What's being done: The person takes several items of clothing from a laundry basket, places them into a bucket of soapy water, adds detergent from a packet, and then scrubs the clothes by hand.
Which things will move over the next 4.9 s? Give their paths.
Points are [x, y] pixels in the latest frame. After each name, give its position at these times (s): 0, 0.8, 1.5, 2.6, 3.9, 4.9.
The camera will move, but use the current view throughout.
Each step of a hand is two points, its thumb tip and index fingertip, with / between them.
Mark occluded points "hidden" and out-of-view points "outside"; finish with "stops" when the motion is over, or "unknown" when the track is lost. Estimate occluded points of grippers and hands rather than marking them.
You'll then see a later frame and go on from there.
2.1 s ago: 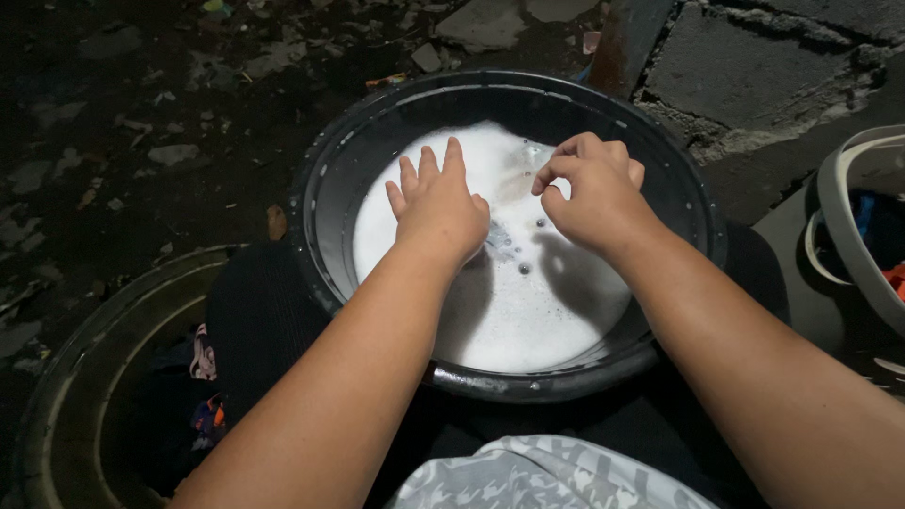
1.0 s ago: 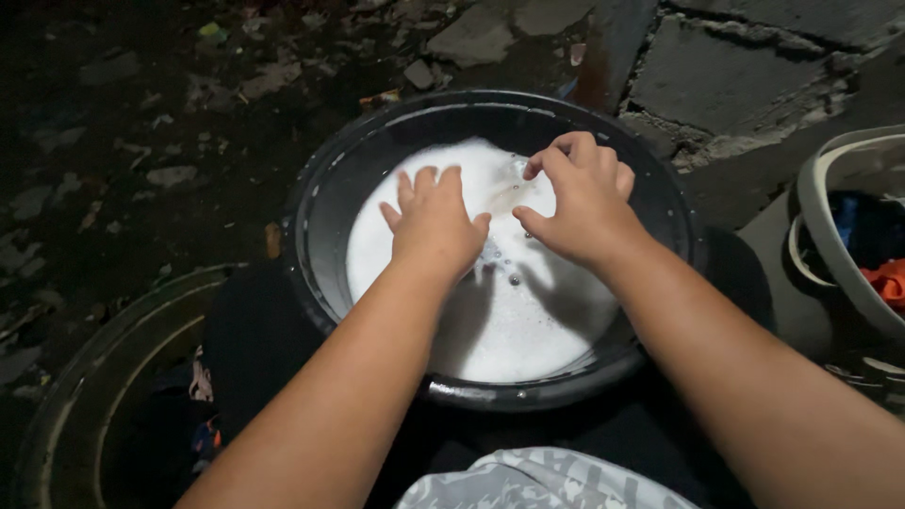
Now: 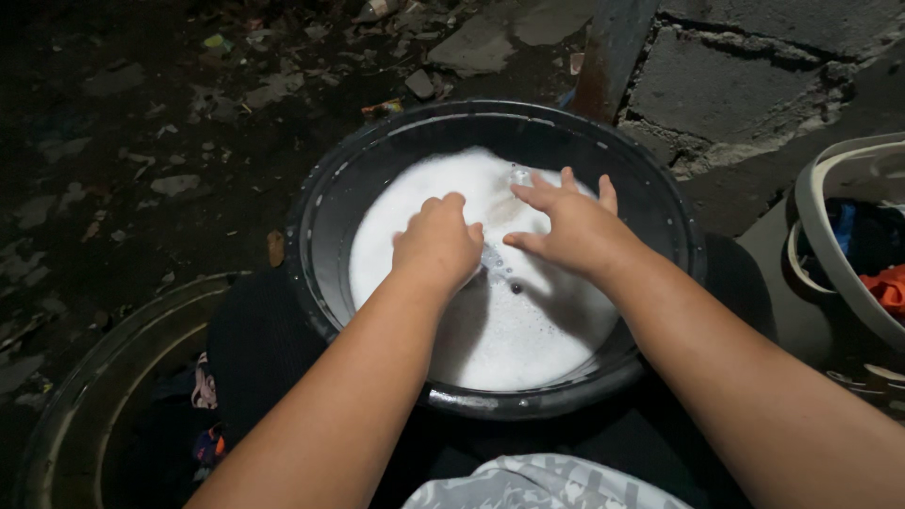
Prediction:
orange underwear: [885, 288] [885, 288] [893, 301] [892, 283] [684, 250] [684, 250]
left hand: [478, 229]/[460, 211] [732, 235]/[755, 148] outside [865, 260]/[873, 208] [489, 211]/[459, 137] [817, 268]/[861, 155]
right hand: [506, 248]/[512, 191] [728, 227]/[747, 170] [831, 306]/[831, 307] [766, 335]/[786, 287] [776, 286]/[789, 277] outside

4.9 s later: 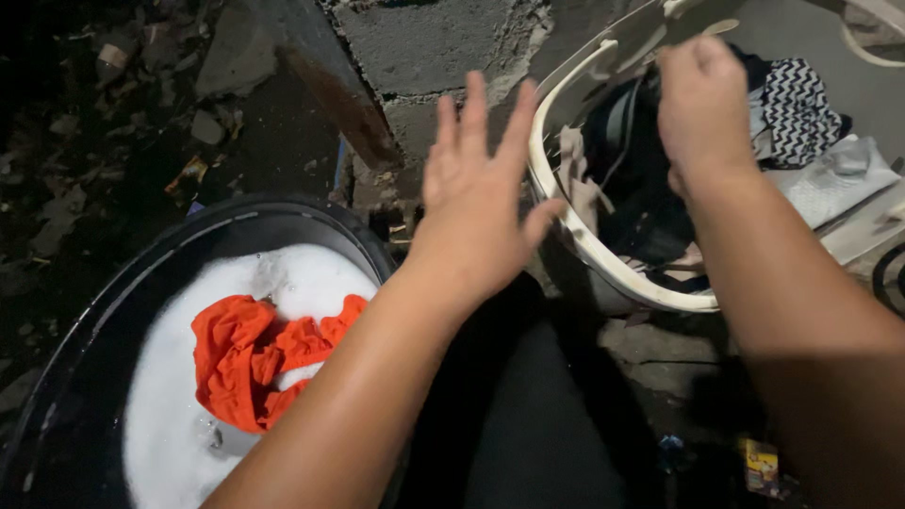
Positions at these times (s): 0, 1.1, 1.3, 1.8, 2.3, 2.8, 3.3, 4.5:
black briefs with lettered waistband: [636, 156] [382, 274] [342, 289] [331, 312] stops
black and blue underwear: [628, 132] [628, 132] [628, 132] [608, 150] [574, 133] [371, 164] [245, 348] [240, 353]
black and white zigzag garment: [797, 110] [797, 110] [797, 110] [797, 110] [797, 110] [797, 110] [797, 110] [780, 118]
left hand: [558, 212]/[525, 84] [249, 172]/[241, 120] [243, 250]/[239, 212] [316, 236]/[277, 150] [549, 228]/[490, 73] [389, 123]/[355, 85] [243, 321]/[182, 239] [624, 237]/[612, 140]
right hand: [666, 42]/[660, 70] [584, 150]/[605, 132] [607, 160]/[617, 152] [611, 172]/[634, 180] [586, 53]/[587, 39] [492, 123]/[478, 88] [554, 159]/[565, 117] [719, 175]/[755, 175]

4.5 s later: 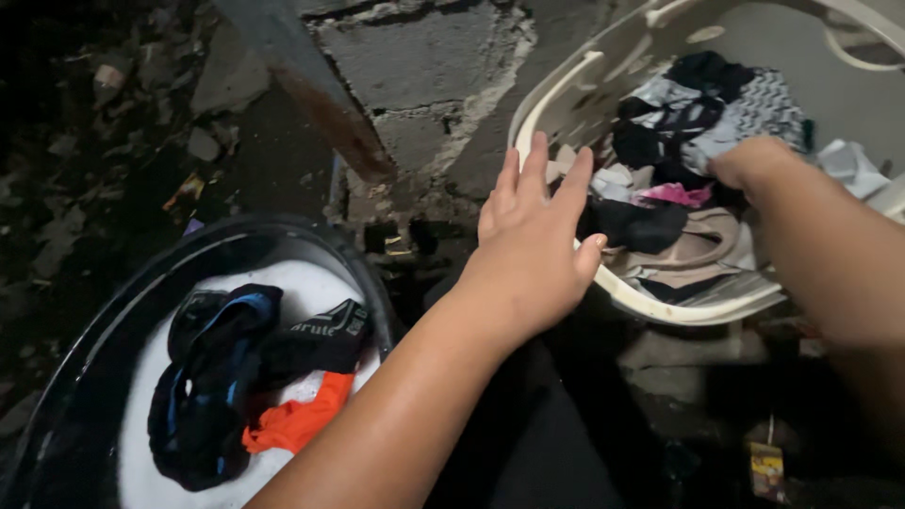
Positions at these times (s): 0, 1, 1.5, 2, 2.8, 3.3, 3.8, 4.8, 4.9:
black and white zigzag garment: [756, 113] [519, 251] [251, 335] [188, 373] stops
light grey and black underwear: [676, 113] [676, 113] [605, 143] [554, 159] [150, 286] [269, 486] stops
off-white sock: [853, 170] [853, 170] [853, 170] [853, 170] [853, 170] [853, 170] [775, 186] [509, 189] [334, 267]
left hand: [601, 245]/[584, 148] [438, 152]/[418, 80] [124, 258]/[76, 204] [395, 249]/[262, 119] [206, 287]/[122, 232] [330, 278]/[256, 175] [434, 272]/[391, 168] [511, 301]/[404, 131] [515, 297]/[348, 110]
right hand: [701, 172]/[737, 170] [611, 133]/[624, 119] [614, 137]/[632, 156] [623, 94]/[622, 77] [534, 121]/[520, 83] [543, 232]/[566, 147] [618, 226]/[603, 186] [526, 155]/[528, 104] [433, 189]/[426, 152]

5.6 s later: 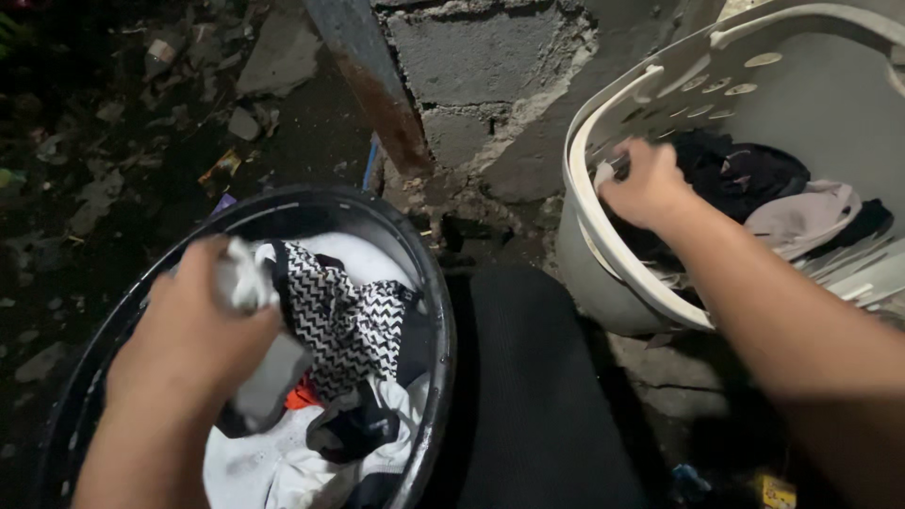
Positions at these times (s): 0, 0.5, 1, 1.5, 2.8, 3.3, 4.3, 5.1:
off-white sock: [257, 325] [230, 355] [230, 355] [230, 355] hidden hidden hidden hidden
beige bra: [605, 174] [601, 183] [616, 178] [489, 227] [278, 302] [235, 368] [197, 368] [197, 368]
small black garment: [643, 238] [643, 238] [643, 238] [643, 238] [643, 238] [635, 185] [627, 136] hidden
grey-khaki underwear: hidden hidden hidden hidden [667, 267] [667, 267] [667, 267] [657, 214]
left hand: [264, 323]/[214, 247] [317, 278]/[244, 221] [523, 262]/[467, 142] [574, 256]/[475, 80] [306, 328]/[320, 228] [192, 366]/[162, 319] [452, 250]/[411, 164] [601, 283]/[598, 188]
right hand: [599, 185]/[618, 156] [603, 193]/[602, 201] [645, 131]/[632, 143] [493, 164]/[500, 164] [333, 281]/[298, 254] [582, 165]/[590, 133] [651, 86]/[655, 73] [606, 215]/[599, 199]

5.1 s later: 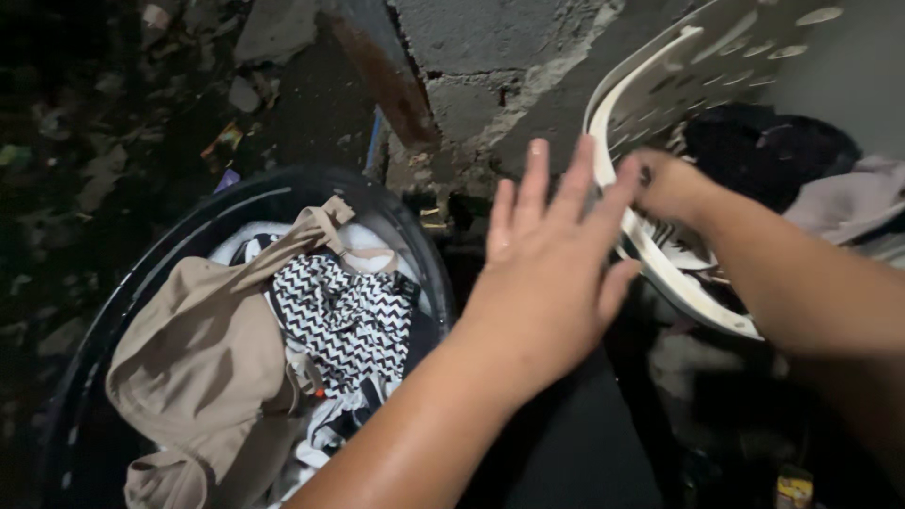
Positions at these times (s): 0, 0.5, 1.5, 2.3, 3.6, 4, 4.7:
grey-khaki underwear: [691, 194] [684, 177] [521, 134] hidden [299, 337] [299, 337] hidden
tan underwear: hidden hidden hidden [663, 188] [717, 124] [451, 107] [326, 320]
left hand: [629, 272]/[633, 165] [633, 280]/[639, 175] [471, 163]/[477, 73] [437, 230]/[378, 120] [595, 256]/[560, 114] [466, 135]/[363, 30] [356, 327]/[281, 207]
right hand: [627, 193]/[621, 175] [613, 199]/[616, 202] [529, 53]/[498, 71] [630, 151]/[632, 136] [771, 24]/[744, 49] [569, 23]/[511, 40] [450, 195]/[433, 145]

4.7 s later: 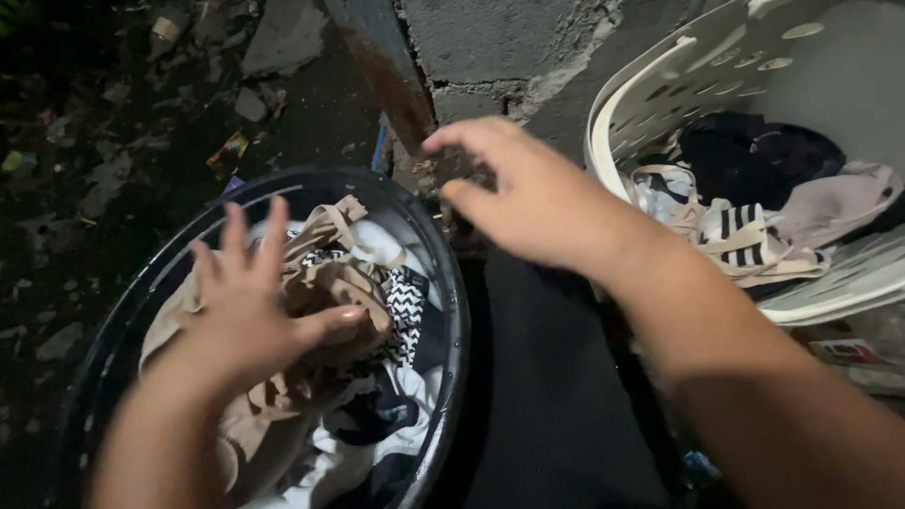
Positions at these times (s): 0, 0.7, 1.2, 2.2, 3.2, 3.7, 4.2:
orange underwear: hidden hidden hidden [369, 342] [317, 335] [290, 331] hidden
light grey and black underwear: [371, 424] [371, 424] [377, 398] [211, 313] hidden hidden hidden
beige bra: [247, 424] [219, 348] [235, 340] [166, 396] hidden hidden [217, 364]
bundle of wet clothes: hidden [315, 361] [326, 353] [281, 287] [320, 283] [268, 273] [323, 319]
left hand: [358, 323]/[284, 209] [375, 347]/[332, 275] [370, 336]/[343, 269] [190, 288]/[209, 244] [299, 320]/[284, 264] [243, 311]/[217, 258] [346, 432]/[324, 341]
right hand: [448, 190]/[430, 144] [351, 305]/[307, 247] [420, 374]/[363, 313] [277, 241]/[300, 249] [329, 282]/[319, 251] [278, 240]/[248, 177] [411, 410]/[355, 337]

